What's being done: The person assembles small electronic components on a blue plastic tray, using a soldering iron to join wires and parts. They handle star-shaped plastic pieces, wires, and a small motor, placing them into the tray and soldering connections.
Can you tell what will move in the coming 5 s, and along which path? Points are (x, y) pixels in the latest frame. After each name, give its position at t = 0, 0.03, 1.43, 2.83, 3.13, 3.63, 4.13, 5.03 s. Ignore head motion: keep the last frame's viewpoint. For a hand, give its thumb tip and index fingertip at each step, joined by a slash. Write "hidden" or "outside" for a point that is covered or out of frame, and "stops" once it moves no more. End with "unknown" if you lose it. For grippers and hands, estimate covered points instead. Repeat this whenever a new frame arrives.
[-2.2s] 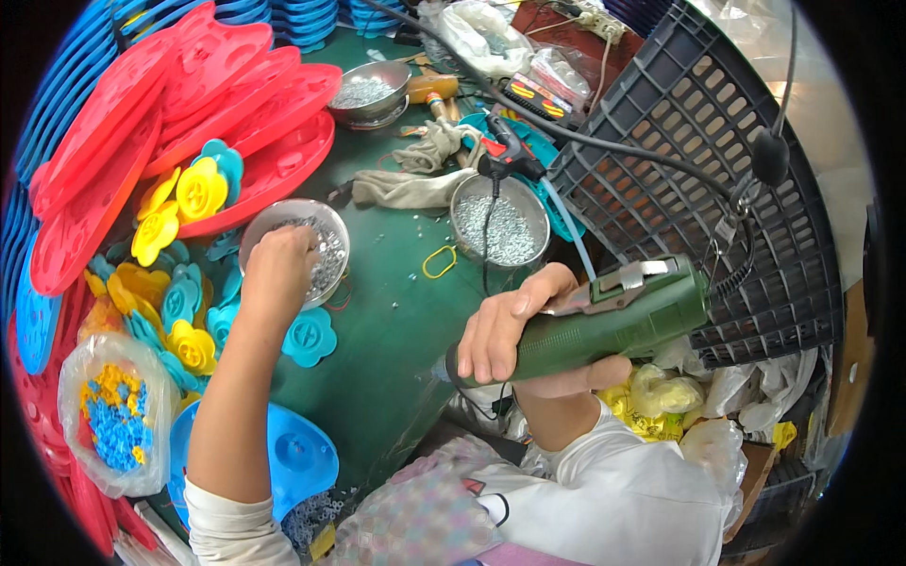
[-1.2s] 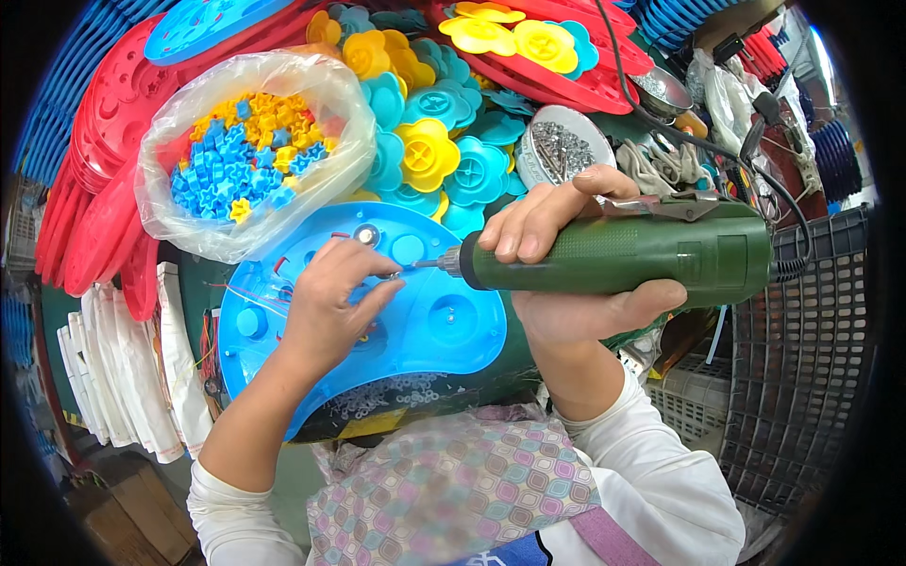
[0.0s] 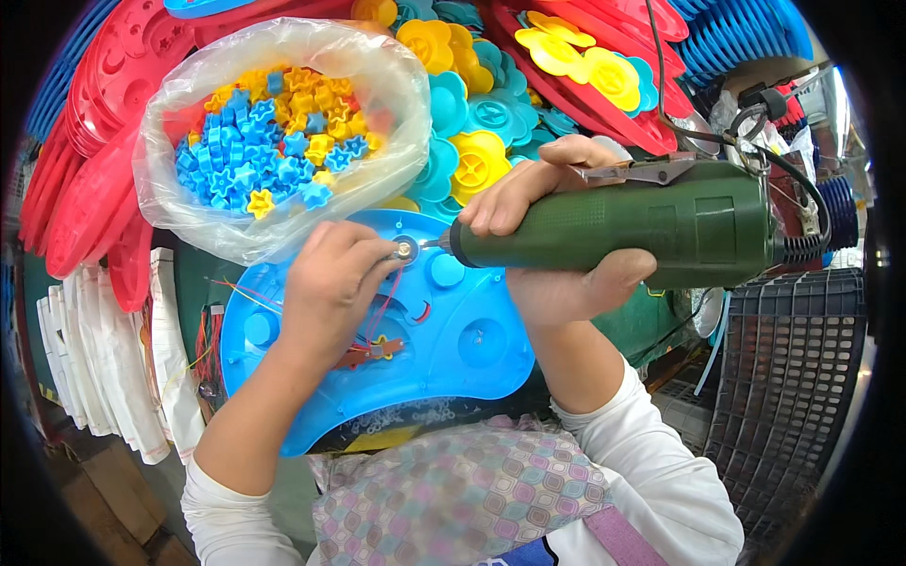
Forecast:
green electric screwdriver: (616, 226) (614, 222) (569, 214) (627, 320) (685, 326) (669, 249) (601, 250) (601, 250)
brown circuit board with red wires: (368, 352) (368, 352) (368, 352) (368, 352) (368, 352) (368, 352) (347, 346) (359, 356)
left hand: (394, 268)/(391, 256) (394, 268)/(392, 256) (380, 275)/(376, 256) (394, 296)/(381, 284) (509, 399)/(505, 389) (446, 343)/(459, 321) (267, 335)/(268, 323) (324, 334)/(300, 308)
right hand: (673, 283)/(534, 126) (669, 271)/(534, 125) (669, 314)/(471, 122) (688, 383)/(562, 266) (741, 383)/(681, 267) (693, 235)/(659, 200) (347, 334)/(348, 313) (338, 304)/(320, 301)

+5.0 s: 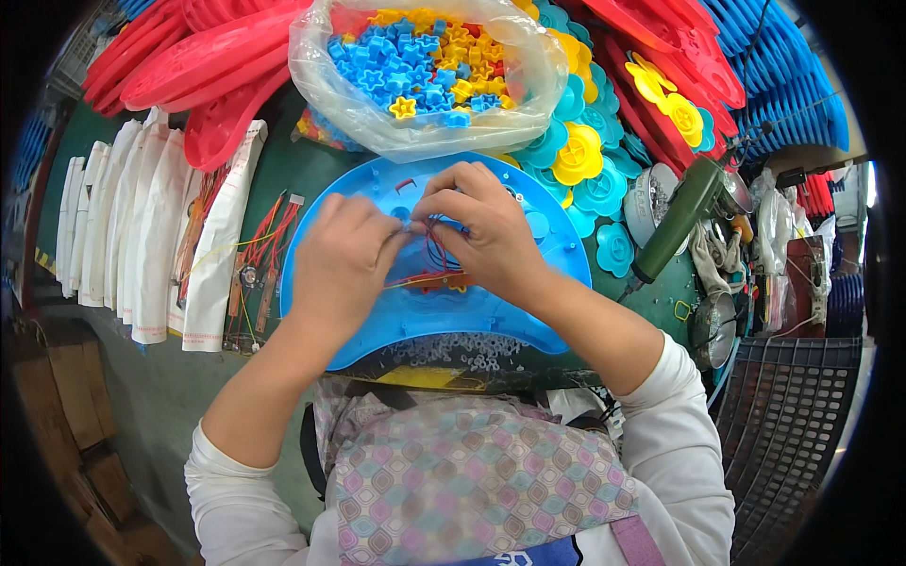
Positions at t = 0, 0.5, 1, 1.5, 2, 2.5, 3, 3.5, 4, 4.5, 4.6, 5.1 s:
blue plastic tray: (436, 255) (436, 255) (436, 255) (436, 255) (436, 255) (436, 255) (437, 261) (116, 160) (105, 210) (99, 227) stops
yellow plastic flower: hidden hidden hidden hidden hidden hidden hidden (544, 204) (544, 204) (535, 204) (509, 218) (298, 309)
brown circuit board with red wires: (436, 280) (445, 282) (448, 290) (458, 292) (460, 288) (457, 291) (454, 289) (120, 189) (97, 214) (92, 231) stops
left hand: (403, 255)/(394, 219) (400, 257)/(388, 223) (414, 229)/(417, 208) (423, 238)/(444, 205) (425, 239)/(456, 207) (423, 243)/(451, 207) (433, 358)/(430, 348) (143, 246)/(131, 240) (96, 238)/(82, 230) (506, 254)/(504, 212) (488, 243)/(486, 199) (263, 293)/(272, 280)
right hand: (431, 227)/(421, 215) (419, 226)/(408, 217) (453, 217)/(447, 203) (465, 213)/(465, 201) (484, 242)/(479, 230) (502, 237)/(501, 229) (516, 254)/(513, 225) (587, 293)/(573, 290) (578, 209)/(591, 189) (547, 221)/(562, 208) (534, 241)/(543, 231) (539, 144)/(568, 122)

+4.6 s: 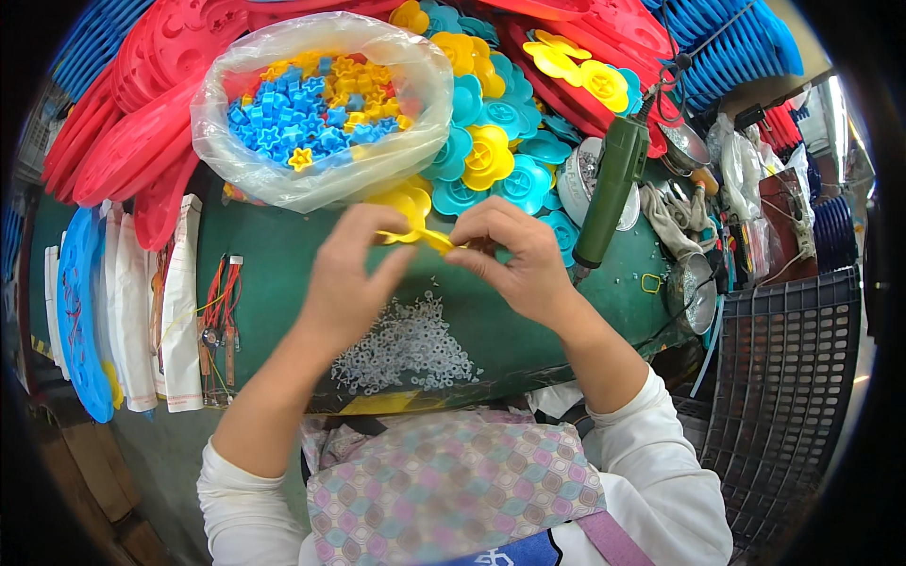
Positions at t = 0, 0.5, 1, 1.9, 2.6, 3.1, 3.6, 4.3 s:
blue plastic tray: hidden hidden hidden outside (323, 262) (374, 282) (381, 276) (367, 280)
yellow plastic flower: (422, 238) (259, 358) (248, 345) (263, 342) hidden hidden hidden hidden
left hand: (410, 265)/(399, 223) (227, 348)/(233, 335) (306, 343)/(306, 321) outside (210, 381)/(156, 354) (252, 373)/(230, 341) (259, 348)/(231, 327) (272, 342)/(234, 312)
right hand: (454, 255)/(460, 242) (452, 152)/(474, 123) (501, 280)/(496, 262) (433, 271)/(430, 255) (536, 258)/(506, 192) (503, 296)/(511, 261) (493, 287)/(508, 251) (504, 293)/(511, 218)

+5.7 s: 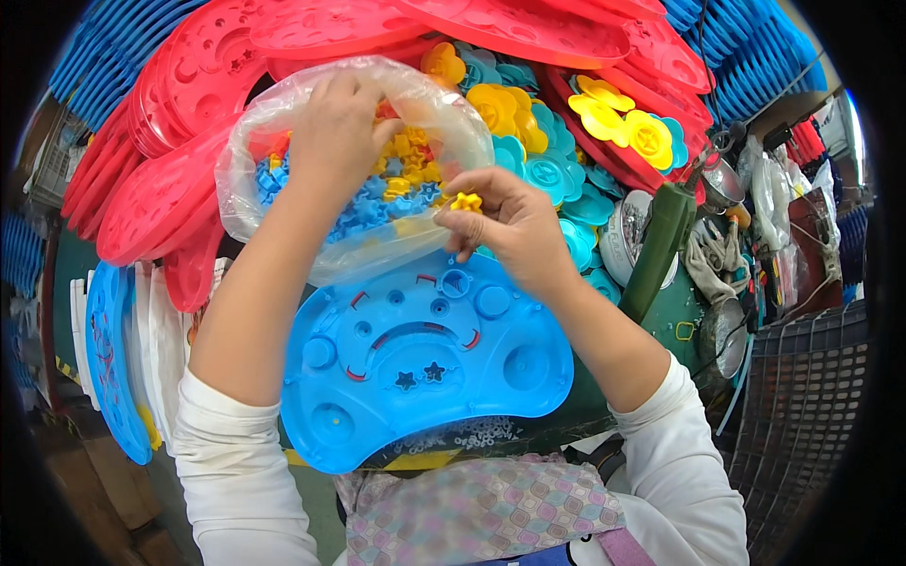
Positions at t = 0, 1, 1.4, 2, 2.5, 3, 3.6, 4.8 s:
green electric screwdriver: (657, 252) (657, 252) (657, 252) (657, 252) (657, 252) (657, 252) (656, 238) (679, 366)
small yellow plastic star: (466, 204) (427, 366) (435, 371) stops
left hand: (385, 118)/(377, 94) (401, 390)/(397, 382) (420, 438)/(431, 423) (414, 395)/(412, 384) (406, 381)/(407, 372) (389, 377)/(388, 369) (395, 373)/(389, 368) (485, 396)/(488, 380)
right hand: (443, 216)/(437, 192) (440, 383)/(431, 365) (530, 455)/(519, 445) (471, 390)/(463, 378) (446, 364)/(440, 358) (444, 358)/(438, 348) (660, 246)/(655, 227) (742, 419)/(674, 295)

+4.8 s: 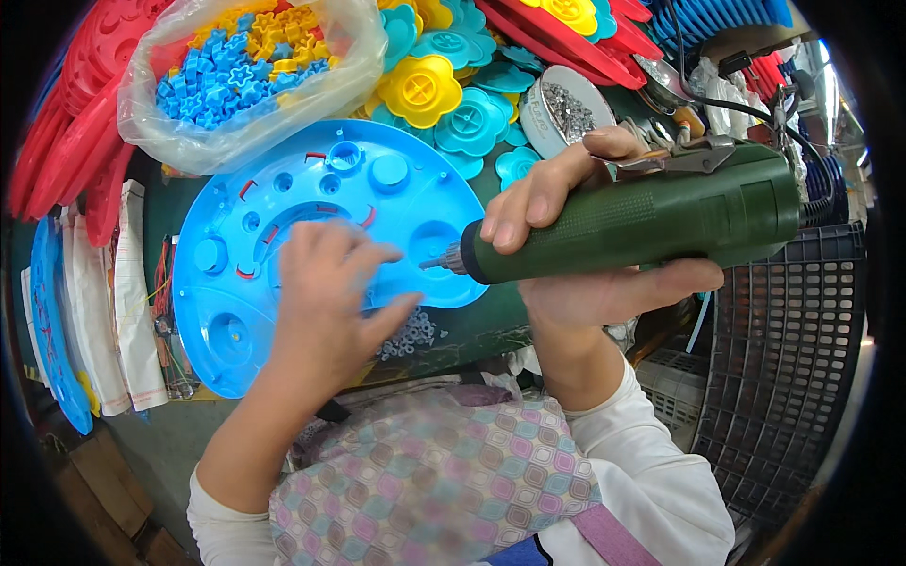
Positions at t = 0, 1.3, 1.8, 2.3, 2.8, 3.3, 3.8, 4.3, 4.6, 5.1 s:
green electric screwdriver: (630, 216) (601, 234) (591, 175) (661, 228) (643, 185) (684, 215) (602, 138) (562, 91) (550, 91) (529, 71)
left hand: (394, 292)/(392, 266) (441, 319)/(418, 273) (445, 320)/(424, 274) (439, 313)/(430, 274) (437, 290)/(436, 248) (461, 265)/(467, 237) (366, 214)/(364, 193) (360, 185)/(342, 160) (358, 193)/(344, 175) (359, 189)/(344, 175)
right hand: (732, 297)/(600, 109) (643, 328)/(500, 179) (685, 255)/(490, 122) (714, 295)/(617, 163) (692, 258)/(572, 140) (766, 295)/(656, 113) (722, 241)/(536, 5) (669, 175)/outside (630, 155)/(457, 6) (623, 123)/(430, 5)

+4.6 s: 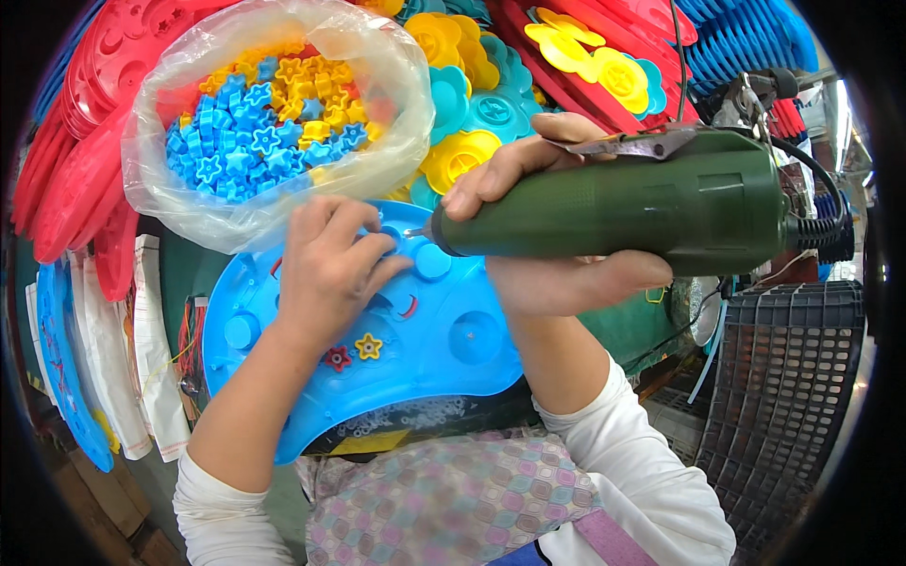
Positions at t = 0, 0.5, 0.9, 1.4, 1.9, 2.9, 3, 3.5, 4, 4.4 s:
green electric screwdriver: (609, 205) (588, 187) (624, 422) (546, 458) (405, 459) (420, 518) (422, 493) (497, 452) (542, 465) (552, 459)
brown circuit board with red wires: hidden hidden hidden hidden hidden (199, 413) (199, 413) (178, 388) (188, 310) (257, 355)
left hand: (395, 267)/(382, 251) (396, 263)/(381, 252) (400, 330)/(398, 311) (363, 449)/(352, 451) (345, 441)/(333, 428) (172, 397)/(156, 396) (171, 364)/(160, 359) (148, 346)/(135, 346) (229, 408)/(218, 404) (278, 348)/(258, 342)
right hand: (678, 311)/(530, 103) (684, 298)/(499, 96) (715, 469)/(599, 378) (553, 516)/(440, 425) (444, 527)/(310, 414) outside/(324, 440) (576, 565)/(336, 409) (635, 521)/(439, 389) (660, 519)/(494, 404) (666, 518)/(507, 405)

